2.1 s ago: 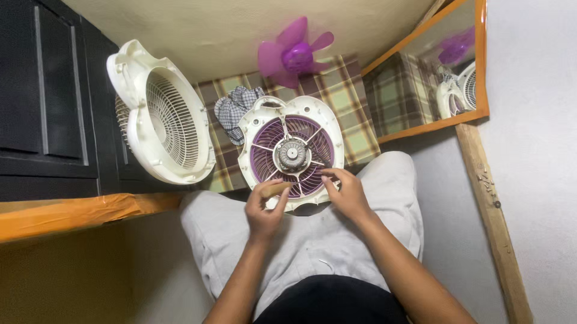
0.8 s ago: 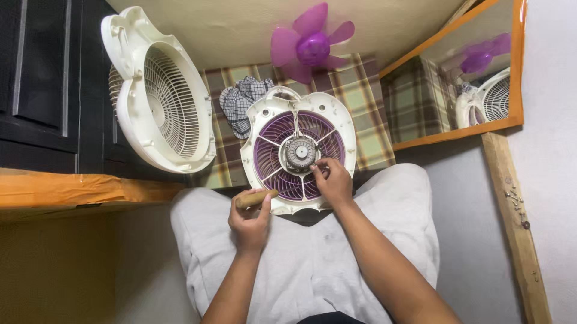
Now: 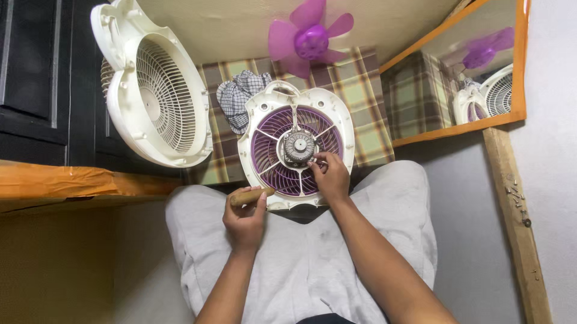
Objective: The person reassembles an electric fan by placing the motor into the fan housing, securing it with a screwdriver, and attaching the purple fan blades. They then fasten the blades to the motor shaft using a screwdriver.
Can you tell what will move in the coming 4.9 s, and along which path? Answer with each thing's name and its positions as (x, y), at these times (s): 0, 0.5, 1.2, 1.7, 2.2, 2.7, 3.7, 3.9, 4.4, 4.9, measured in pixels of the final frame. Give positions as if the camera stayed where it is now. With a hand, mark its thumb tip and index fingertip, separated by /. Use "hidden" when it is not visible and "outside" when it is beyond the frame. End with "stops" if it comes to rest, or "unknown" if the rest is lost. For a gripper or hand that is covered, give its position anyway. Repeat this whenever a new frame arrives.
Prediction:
wooden-handled screwdriver: (257, 194) (262, 188) (293, 165) (364, 108) (366, 116) (359, 116) (355, 113) (353, 118) stops
left hand: (264, 196)/(250, 187) (271, 187)/(258, 181) (280, 167)/(254, 147) (300, 184)/(282, 159) (302, 185)/(282, 158) (301, 181)/(282, 156) (300, 178)/(281, 151) (297, 177)/(281, 152) (296, 176)/(286, 153) (291, 173)/(285, 159)
right hand: (310, 164)/(317, 157) (309, 165)/(311, 153) (318, 170)/(317, 166) (367, 142)/(370, 132) (372, 147)/(372, 135) (366, 146)/(367, 136) (364, 140)/(366, 134) (365, 138)/(368, 131) (329, 153)/(333, 140) (334, 153)/(342, 134)

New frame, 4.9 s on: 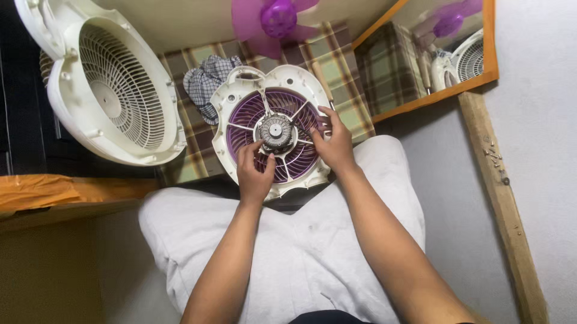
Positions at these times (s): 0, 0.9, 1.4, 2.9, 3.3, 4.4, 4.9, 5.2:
purple fan blade: (278, 18) (278, 18) (284, 7) (269, 104) (284, 124) (280, 127) stops
left hand: (271, 155)/(263, 141) (269, 148)/(261, 139) (286, 59)/(274, 36) (285, 123)/(258, 85) (293, 148)/(264, 119) stops
right hand: (313, 129)/(320, 108) (310, 128)/(314, 109) (311, 111)/(310, 102) (323, 95)/(306, 101) (311, 128)/(310, 127) (304, 133)/(306, 127) (301, 132)/(309, 124) (303, 134)/(313, 122)

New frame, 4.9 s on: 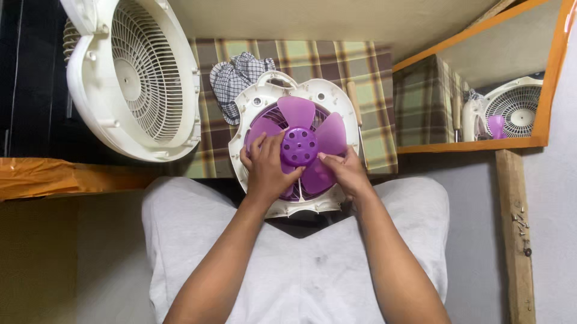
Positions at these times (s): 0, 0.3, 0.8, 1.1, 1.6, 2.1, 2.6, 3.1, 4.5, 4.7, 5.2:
purple fan blade: (298, 146) (299, 145) (298, 143) (299, 143) (299, 147) (301, 145) (300, 138) (299, 140) (287, 136) (290, 140) (257, 124)
left hand: (304, 171)/(283, 133) (305, 171)/(282, 134) (303, 171)/(282, 134) (305, 169)/(284, 134) (303, 174)/(285, 133) (307, 171)/(285, 131) (307, 168)/(284, 127) (308, 171)/(287, 129) (263, 139)/(284, 133) (264, 139)/(288, 135) (221, 128)/(244, 119)
right hand: (320, 155)/(329, 146) (321, 157)/(333, 145) (323, 157)/(348, 136) (321, 156)/(343, 135) (322, 159)/(345, 140) (330, 153)/(341, 144) (330, 150)/(341, 143) (334, 144)/(347, 138) (331, 143)/(333, 137) (330, 143)/(334, 138) (363, 127)/(362, 128)

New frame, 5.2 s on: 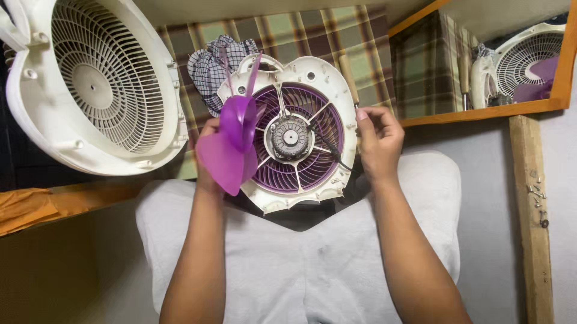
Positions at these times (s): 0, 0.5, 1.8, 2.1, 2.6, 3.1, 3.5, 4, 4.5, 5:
purple fan blade: (238, 126) (287, 142) (291, 135) (290, 136) (290, 138) (294, 139) (292, 139) (293, 139) (290, 136) (303, 136)
left hand: (202, 132)/(227, 117) (301, 170)/(280, 130) (297, 164)/(288, 126) (293, 165)/(290, 123) (288, 164)/(267, 117) (300, 164)/(279, 127) (297, 164)/(281, 130) (301, 165)/(285, 129) (311, 165)/(301, 139) (408, 196)/(409, 173)
right hand: (358, 113)/(358, 114) (355, 113)/(354, 112) (316, 130)/(317, 121) (302, 138)/(309, 124) (329, 127)/(334, 112) (332, 160)/(333, 142) (320, 166)/(314, 155) (328, 156)/(326, 149) (361, 144)/(359, 134) (436, 185)/(438, 174)

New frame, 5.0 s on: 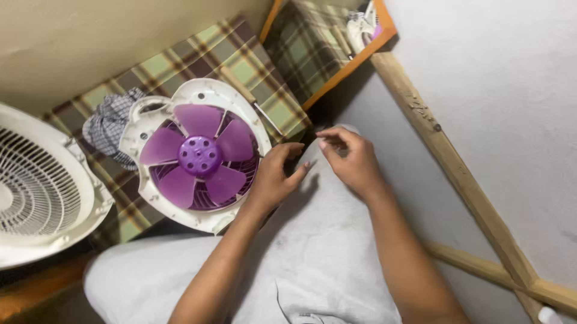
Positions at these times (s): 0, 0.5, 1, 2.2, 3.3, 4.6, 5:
small dark metal nut: (436, 128) (436, 128) (432, 120) (442, 126) (379, 137) (195, 132) (193, 135)
small silver washer: hidden hidden (400, 85) (230, 166) (298, 146) (196, 159) (195, 160)
left hand: (307, 164)/(300, 145) (387, 99)/(382, 90) (404, 82)/(386, 87) (230, 172)/(228, 165) (297, 149)/(297, 143) (192, 161)/(189, 157) (192, 167)/(187, 157)
right hand: (322, 145)/(321, 135) (430, 128)/(435, 117) (432, 124)/(435, 113) (441, 137)/(447, 128) (379, 137)/(381, 139) (205, 136)/(203, 132) (204, 139)/(201, 135)

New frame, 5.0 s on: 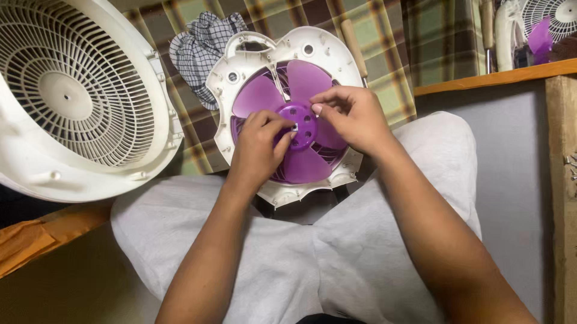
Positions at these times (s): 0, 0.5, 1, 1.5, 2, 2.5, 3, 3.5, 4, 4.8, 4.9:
small dark metal nut: (313, 103) (307, 107) (290, 126) (292, 130) (290, 130) (293, 128) (303, 132) (313, 137) stops
small metal screw: hidden hidden hidden hidden hidden hidden hidden outside outside (476, 188) (417, 175)
left hand: (293, 136)/(291, 124) (294, 137)/(291, 118) (296, 140)/(289, 115) (296, 141)/(288, 112) (295, 141)/(288, 114) (294, 137)/(289, 120) (319, 142)/(315, 132) (401, 195)/(403, 174) (503, 195)/(507, 175) (465, 192)/(468, 178) (403, 177)/(406, 168)
right hand: (315, 108)/(313, 101) (311, 111)/(308, 103) (296, 127)/(297, 119) (300, 127)/(297, 115) (298, 127)/(296, 116) (299, 123)/(299, 115) (364, 112)/(362, 101) (531, 176)/(540, 169) outside (466, 187)/(464, 175) (418, 182)/(413, 166)

